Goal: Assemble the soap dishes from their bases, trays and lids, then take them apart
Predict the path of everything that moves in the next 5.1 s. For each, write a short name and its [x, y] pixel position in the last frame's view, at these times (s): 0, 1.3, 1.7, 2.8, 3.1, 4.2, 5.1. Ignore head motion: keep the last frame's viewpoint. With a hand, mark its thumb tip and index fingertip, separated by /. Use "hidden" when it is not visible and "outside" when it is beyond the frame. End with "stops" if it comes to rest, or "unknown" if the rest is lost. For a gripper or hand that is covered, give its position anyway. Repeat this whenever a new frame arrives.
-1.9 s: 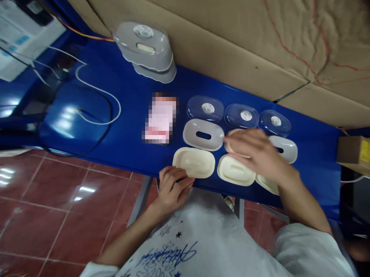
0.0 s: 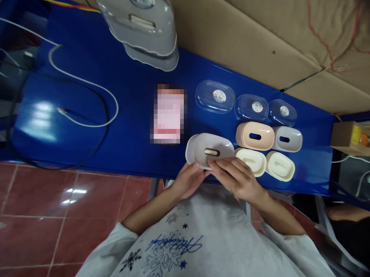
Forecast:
clear lid with sticker: [215, 96] [215, 96] [215, 96] [215, 96] [214, 97] [217, 156] [219, 159]
gray slotted tray: [210, 151] [221, 161] [220, 156] [216, 156] [214, 154] stops
cream soap dish base: [210, 154] [219, 162] [219, 158] [216, 157] [214, 155] hidden hidden
left hand: [201, 161]/[209, 147] [214, 166]/[222, 154] [208, 164]/[216, 148] [210, 161]/[213, 142] [206, 158]/[211, 140] [195, 158]/[221, 151] [191, 151]/[220, 152]
right hand: [215, 172]/[206, 163] [190, 140]/[180, 123] [207, 111]/[202, 74] [221, 145]/[215, 120] [216, 116]/[215, 83] [217, 178]/[226, 148] [216, 179]/[230, 157]

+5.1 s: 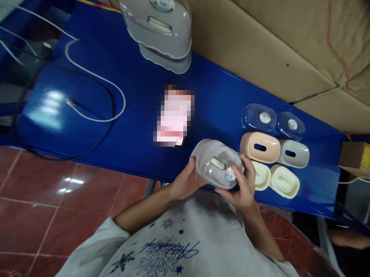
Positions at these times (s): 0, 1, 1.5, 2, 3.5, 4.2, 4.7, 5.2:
clear lid with sticker: [221, 167] [222, 170] [220, 169] [221, 170] [219, 110] stops
gray slotted tray: [216, 162] [217, 165] [217, 165] [217, 166] [217, 113] stops
cream soap dish base: [261, 175] [261, 175] [261, 175] [261, 175] [252, 177] [238, 177] [236, 173] [227, 163]
left hand: [193, 156]/[223, 160] [204, 166]/[226, 161] [201, 164]/[222, 162] [201, 162]/[222, 167] [223, 167]/[232, 164] [228, 167]/[230, 164] [226, 159]/[231, 158] [214, 152]/[227, 147]
right hand: [216, 188]/[234, 167] [218, 185]/[233, 170] [219, 185]/[229, 170] [216, 184]/[230, 168] [246, 188]/[247, 171] [227, 190]/[231, 172] [233, 184]/[231, 169] [257, 164]/[258, 152]

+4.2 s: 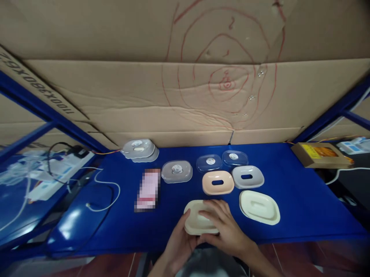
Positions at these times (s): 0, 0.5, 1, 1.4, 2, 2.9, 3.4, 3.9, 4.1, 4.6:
clear lid with sticker: [209, 162] [209, 162] [209, 162] [209, 162] [209, 162] [213, 171] [195, 215] [195, 216] [197, 216] [195, 218]
peach slotted tray: [218, 182] [218, 182] [217, 182] [218, 186] [204, 214] [199, 210] [195, 216] stops
cream soap dish base: [202, 217] [201, 214] [197, 208] [199, 209] [201, 226] [198, 217] hidden hidden hidden hidden
left hand: [193, 211]/[202, 209] [192, 205]/[202, 202] [184, 204]/[195, 194] [186, 205]/[195, 193] [189, 207]/[201, 202] [183, 206]/[194, 198] [178, 203]/[196, 199] stops
right hand: [203, 238]/[198, 215] [204, 227]/[199, 213] [220, 198]/[211, 187] [219, 203]/[213, 192] [208, 238]/[195, 228] [209, 181]/[207, 167] [197, 235]/[188, 218] [198, 239]/[190, 214] [201, 238]/[192, 214] [199, 238]/[190, 217]

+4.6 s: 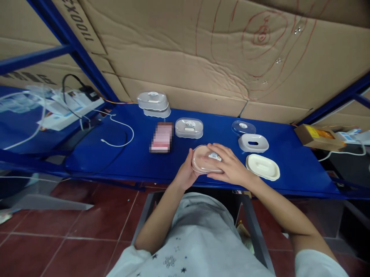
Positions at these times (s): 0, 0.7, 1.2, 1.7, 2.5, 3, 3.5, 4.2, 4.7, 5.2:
clear lid with sticker: [208, 158] [207, 159] [211, 160] [217, 131] stops
clear lid with sticker: [243, 128] [243, 128] [243, 128] [243, 128] [243, 128] [243, 128] [243, 128] [246, 149] [213, 162] [213, 163]
peach slotted tray: [207, 160] [206, 159] [209, 161] [217, 133] stops
gray slotted tray: [253, 143] [253, 143] [253, 143] [253, 143] [253, 143] [241, 143] [212, 161] stops
cream soap dish base: [262, 167] [262, 167] [262, 167] [262, 167] [218, 174] [212, 166] [210, 170] [215, 165] hidden hidden
left hand: [193, 147]/[209, 148] [191, 148]/[205, 145] [195, 149]/[206, 145] [200, 155]/[207, 150] [208, 159]/[219, 158] [200, 157]/[208, 154] [200, 155]/[212, 155] [202, 152]/[208, 151] [203, 150]/[213, 150] [201, 151]/[209, 153]
right hand: [209, 175]/[203, 157] [209, 177]/[209, 152] [215, 175]/[210, 149] [220, 140]/[220, 117] [226, 187]/[219, 168] [239, 155]/[235, 144] [215, 181]/[206, 171] [241, 157]/[243, 141] [212, 174]/[210, 156] [211, 178]/[201, 172]

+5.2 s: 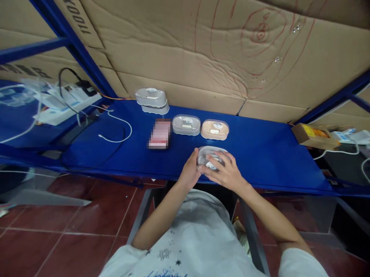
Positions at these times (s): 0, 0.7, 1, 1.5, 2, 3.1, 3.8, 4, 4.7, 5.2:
clear lid with sticker: [186, 124] [186, 124] [186, 124] [186, 124] [186, 124] [203, 164] [201, 160] [201, 160] [189, 134] [189, 128]
clear lid with sticker: [210, 160] [212, 161] [212, 161] [214, 164] [240, 155] [249, 136] stops
gray slotted tray: [186, 126] [186, 126] [186, 126] [186, 126] [186, 126] [202, 166] [199, 161] [200, 162] [195, 166] [194, 163]
gray slotted tray: [210, 158] [210, 160] [211, 160] [214, 166] [239, 158] [249, 138] stops
left hand: [199, 148]/[207, 150] [199, 149]/[205, 151] [205, 155]/[206, 152] [206, 158]/[205, 155] [207, 167]/[208, 156] [199, 179]/[197, 150] [172, 147]/[168, 135] [186, 163]/[179, 139] [191, 180]/[183, 150] [190, 177]/[185, 150]
right hand: [208, 175]/[199, 168] [209, 176]/[200, 167] [212, 172]/[202, 170] [213, 185]/[229, 152] [241, 167]/[240, 148] [205, 181]/[202, 160] [204, 175]/[201, 154] [205, 173]/[201, 155] [194, 146]/[189, 132] [195, 170]/[187, 146]

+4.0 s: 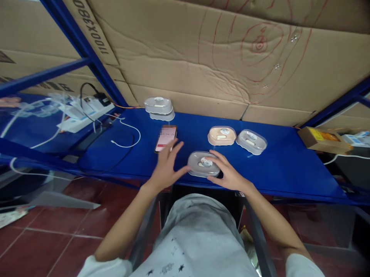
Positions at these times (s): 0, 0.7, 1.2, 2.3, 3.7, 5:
clear lid with sticker: [204, 163] [193, 139] [192, 133] stops
gray slotted tray: [203, 165] [199, 169] [197, 167] [195, 152] [194, 144] [194, 144]
cream soap dish base: hidden [199, 171] [198, 170] [193, 175] [192, 165] [192, 165]
left hand: [191, 166]/[184, 143] [195, 183]/[188, 154] [194, 181]/[189, 154] [186, 186]/[183, 162] [218, 175]/[222, 166] [220, 185]/[223, 182]
right hand: [209, 177]/[205, 159] [198, 150]/[193, 136] [199, 173]/[191, 150] [200, 169]/[193, 155] [215, 137]/[214, 125] [220, 152]/[217, 140]

